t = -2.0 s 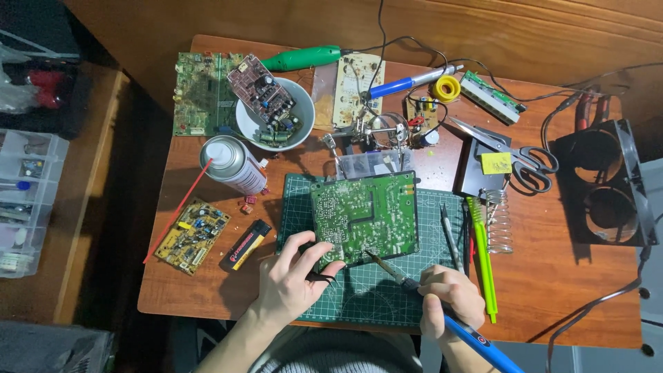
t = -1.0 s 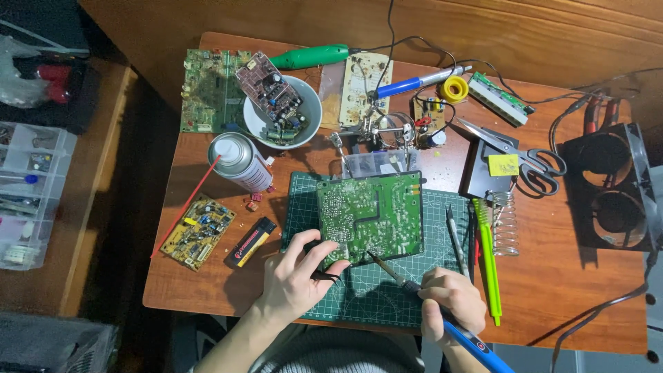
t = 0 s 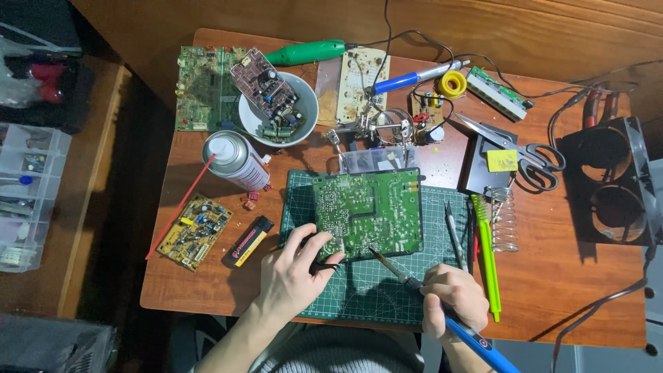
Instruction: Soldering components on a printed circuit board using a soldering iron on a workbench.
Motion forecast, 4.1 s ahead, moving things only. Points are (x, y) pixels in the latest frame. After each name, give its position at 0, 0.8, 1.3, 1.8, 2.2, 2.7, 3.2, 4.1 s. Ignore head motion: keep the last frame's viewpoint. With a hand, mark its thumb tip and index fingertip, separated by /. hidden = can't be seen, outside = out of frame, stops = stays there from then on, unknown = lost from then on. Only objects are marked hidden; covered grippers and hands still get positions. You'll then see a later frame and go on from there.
blue-handled soldering iron with grey collar: (446, 316) (446, 309) (463, 332) (450, 331) (463, 317) (428, 274) (423, 279) (420, 283)
black tweezers: (324, 267) (317, 287) (311, 267) (318, 270) (319, 260) (322, 203) (314, 205) (310, 222)
left hand: (339, 253)/(327, 239) (340, 259)/(329, 259) (336, 260)/(315, 249) (337, 260)/(322, 241) (321, 253)/(335, 242) (328, 206)/(321, 199) (325, 203)/(319, 177) (336, 213)/(330, 186)
right hand: (430, 292)/(427, 299) (424, 284)/(421, 290) (452, 314)/(435, 306) (438, 318)/(427, 305) (455, 315)/(446, 293) (398, 277)/(402, 257) (399, 262)/(406, 270) (404, 270)/(407, 279)

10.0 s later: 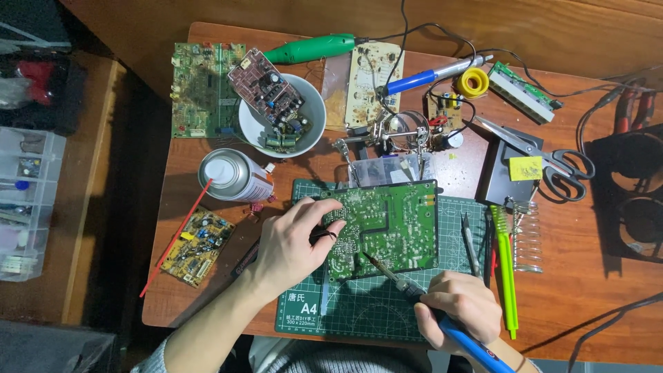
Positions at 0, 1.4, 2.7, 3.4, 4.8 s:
blue-handled soldering iron with grey collar: (440, 316) (444, 319) (459, 323) (473, 322) (449, 317)
black tweezers: (322, 232) (321, 231) (322, 231) (319, 230) (319, 250)
right hand: (415, 301)/(422, 306) (419, 299)/(424, 303) (443, 304)/(445, 309) (465, 309)/(460, 309) (432, 302)/(432, 303)

